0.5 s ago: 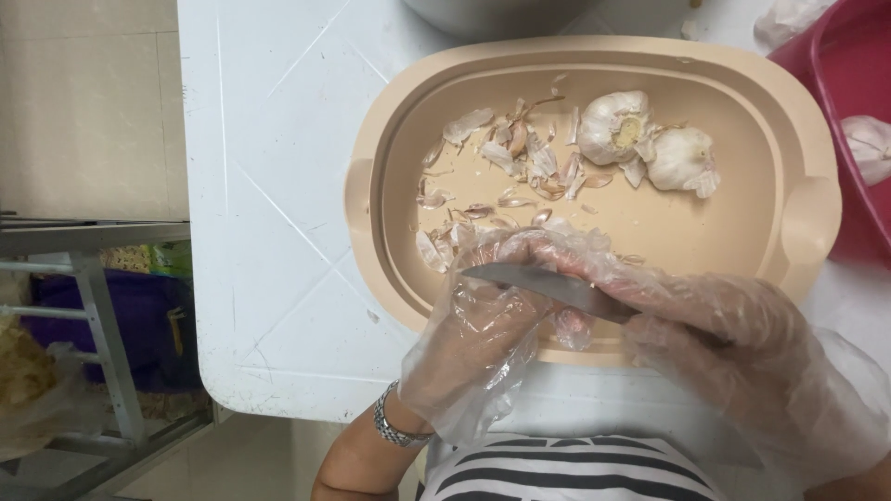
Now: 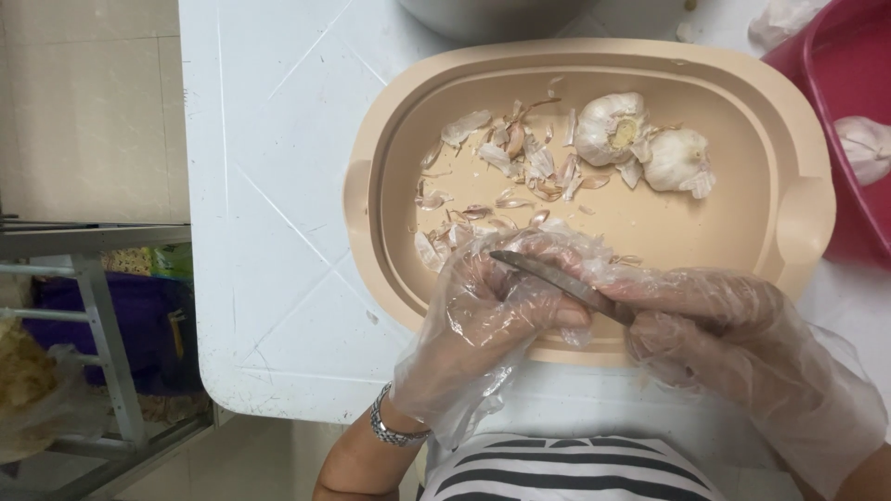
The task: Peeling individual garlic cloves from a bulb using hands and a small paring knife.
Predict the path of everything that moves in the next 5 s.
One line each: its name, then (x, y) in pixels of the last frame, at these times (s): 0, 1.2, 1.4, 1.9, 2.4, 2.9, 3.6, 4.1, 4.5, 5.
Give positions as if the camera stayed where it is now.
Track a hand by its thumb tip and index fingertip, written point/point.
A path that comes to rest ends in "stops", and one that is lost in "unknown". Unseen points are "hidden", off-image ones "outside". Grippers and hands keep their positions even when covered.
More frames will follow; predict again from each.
green-handled paring knife: (615, 309) (617, 223) (605, 233) (544, 202) stops
small garlic clove: hidden (552, 281) (547, 279) (560, 279) (573, 283) (577, 290) (573, 290) (578, 294) (572, 291) (570, 297)
left hand: (588, 313)/(580, 284) (550, 291)/(554, 273) (544, 285)/(554, 270) (551, 289)/(559, 261) (569, 291)/(540, 249) (560, 294)/(570, 277) (569, 294)/(559, 281) (572, 303)/(568, 280) (569, 301)/(553, 262) (560, 324)/(523, 304)
right hand: (644, 334)/(607, 288) (695, 240)/(661, 230) (614, 250)/(608, 217) (596, 280)/(578, 251) (607, 287)/(609, 276) (597, 299)/(591, 292) (601, 296)/(586, 293) (603, 302)/(593, 296) (600, 296)/(584, 279) (607, 296)/(596, 274)

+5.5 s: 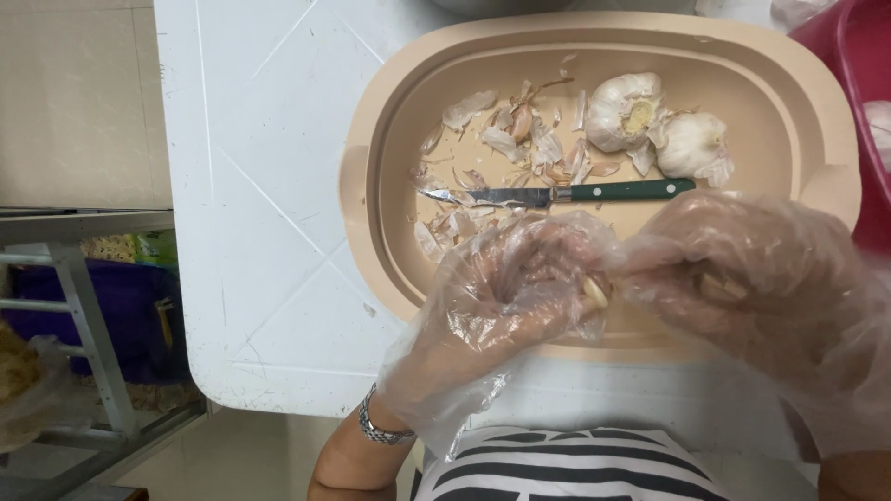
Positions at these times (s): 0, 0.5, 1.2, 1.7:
left hand: (559, 321)/(534, 221) (586, 300)/(563, 266) (570, 302)/(522, 289) (595, 300)/(572, 286)
right hand: (648, 286)/(617, 268) (629, 300)/(609, 280) (638, 300)/(622, 273) (616, 275)/(617, 291)

